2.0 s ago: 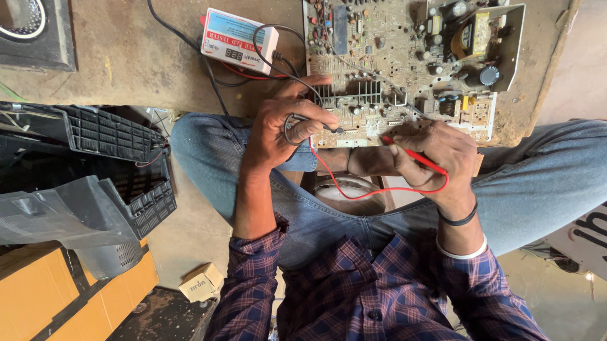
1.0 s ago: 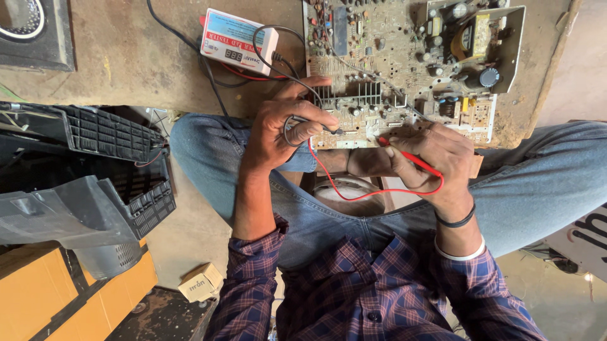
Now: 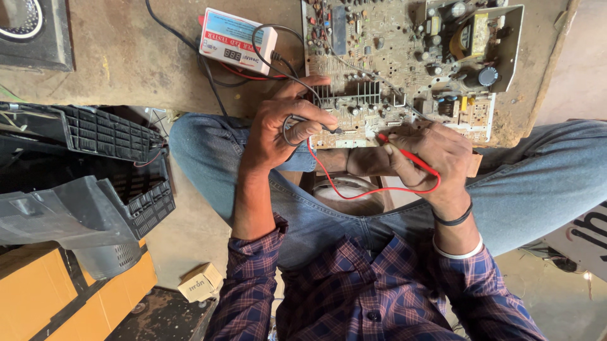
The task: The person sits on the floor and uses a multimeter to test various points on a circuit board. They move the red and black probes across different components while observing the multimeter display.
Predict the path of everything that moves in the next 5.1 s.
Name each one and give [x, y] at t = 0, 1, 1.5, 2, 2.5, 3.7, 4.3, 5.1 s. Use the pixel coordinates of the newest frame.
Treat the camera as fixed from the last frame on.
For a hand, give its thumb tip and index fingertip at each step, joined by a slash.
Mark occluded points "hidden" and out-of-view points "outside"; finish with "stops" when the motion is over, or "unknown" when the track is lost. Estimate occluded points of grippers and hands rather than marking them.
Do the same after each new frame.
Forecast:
red test probe: [406, 153] [408, 156] [408, 153] [408, 155] [401, 160] [393, 164] [387, 164] [382, 168]
black test probe: [319, 125] [318, 125] [317, 124] [307, 127] [322, 131] [304, 131] [307, 126] [303, 126]
left hand: [321, 130]/[331, 120] [321, 130]/[330, 120] [321, 129]/[332, 119] [314, 123]/[317, 124] [313, 127]/[316, 122] [307, 125]/[313, 125] [310, 132]/[320, 122] [308, 131]/[317, 119]
right hand: [389, 147]/[396, 143] [389, 146]/[397, 143] [389, 142]/[398, 140] [394, 148]/[412, 155] [385, 157]/[394, 150] [378, 161]/[403, 170] [377, 151]/[386, 156] [371, 152]/[378, 154]

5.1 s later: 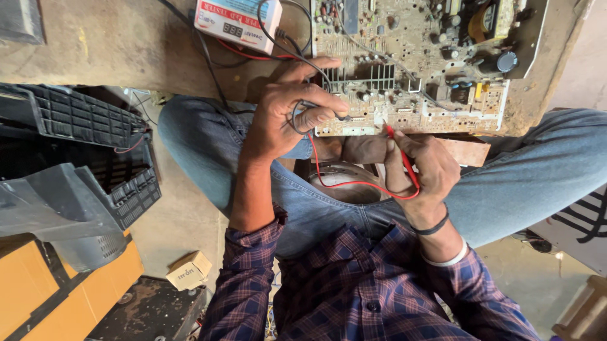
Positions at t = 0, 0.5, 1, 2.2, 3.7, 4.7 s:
red test probe: [404, 158] [400, 159] [396, 159] [376, 170] [389, 165] [394, 153]
black test probe: [327, 113] [326, 115] [321, 113] [310, 126] [321, 127] [321, 125]
left hand: [334, 119]/[341, 106] [336, 121]/[341, 107] [328, 117]/[332, 111] [292, 123]/[310, 116] [328, 132]/[335, 120] [329, 125]/[334, 116]
right hand: [392, 141]/[400, 143] [390, 141]/[397, 142] [385, 141]/[393, 143] [367, 168]/[371, 159] [380, 147]/[387, 148] [385, 145]/[392, 144]

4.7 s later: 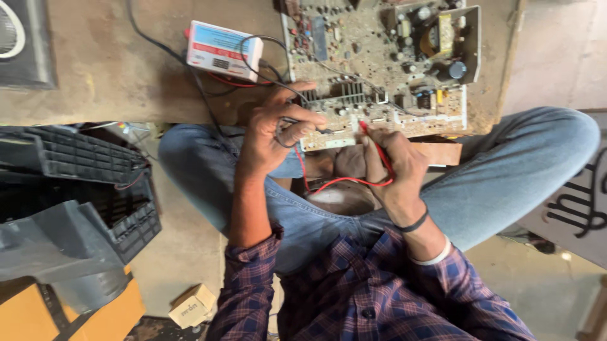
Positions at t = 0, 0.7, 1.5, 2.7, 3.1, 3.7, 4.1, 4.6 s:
red test probe: [378, 150] [384, 158] [384, 157] [372, 160] [369, 164] [363, 166] [376, 159] [370, 169]
left hand: [315, 126]/[319, 119] [317, 129]/[322, 122] [319, 129]/[324, 122] [305, 119]/[316, 116] [302, 127]/[313, 120] [301, 130]/[310, 125] [319, 126]/[328, 118] [317, 125]/[325, 120]
right hand: [370, 143]/[376, 142] [375, 145]/[381, 146] [374, 145]/[383, 147] [359, 159]/[362, 153] [355, 164]/[359, 156] [357, 164]/[362, 156] [362, 161]/[366, 152] [363, 163]/[367, 154]

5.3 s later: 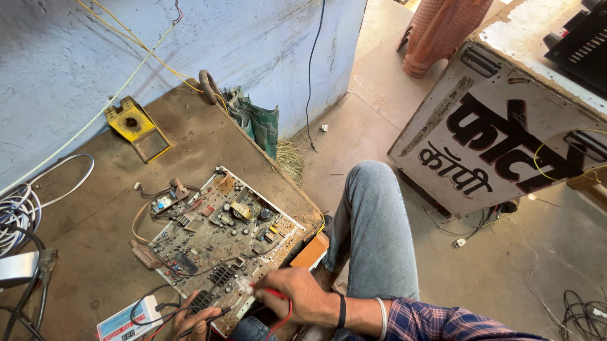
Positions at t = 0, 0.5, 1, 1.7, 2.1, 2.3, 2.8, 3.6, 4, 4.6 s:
red test probe: [270, 292] [271, 295] [280, 272] [275, 289] [270, 294] [270, 294] [269, 292] [265, 295] stops
black test probe: [215, 315] [216, 316] [212, 315] [207, 315] [202, 316] stops
left hand: [208, 305]/[218, 296] [207, 305]/[216, 294] [203, 314]/[213, 309] [205, 314]/[212, 304] [201, 315]/[210, 305] [201, 314]/[210, 303] [201, 312]/[209, 303] [203, 311]/[208, 302] [202, 312]/[208, 303] [199, 314]/[204, 303]
right hand: [259, 298]/[259, 291] [261, 298]/[260, 292] [279, 270]/[264, 263] [266, 289]/[261, 278] [253, 292]/[241, 284] [251, 289]/[241, 281] stops

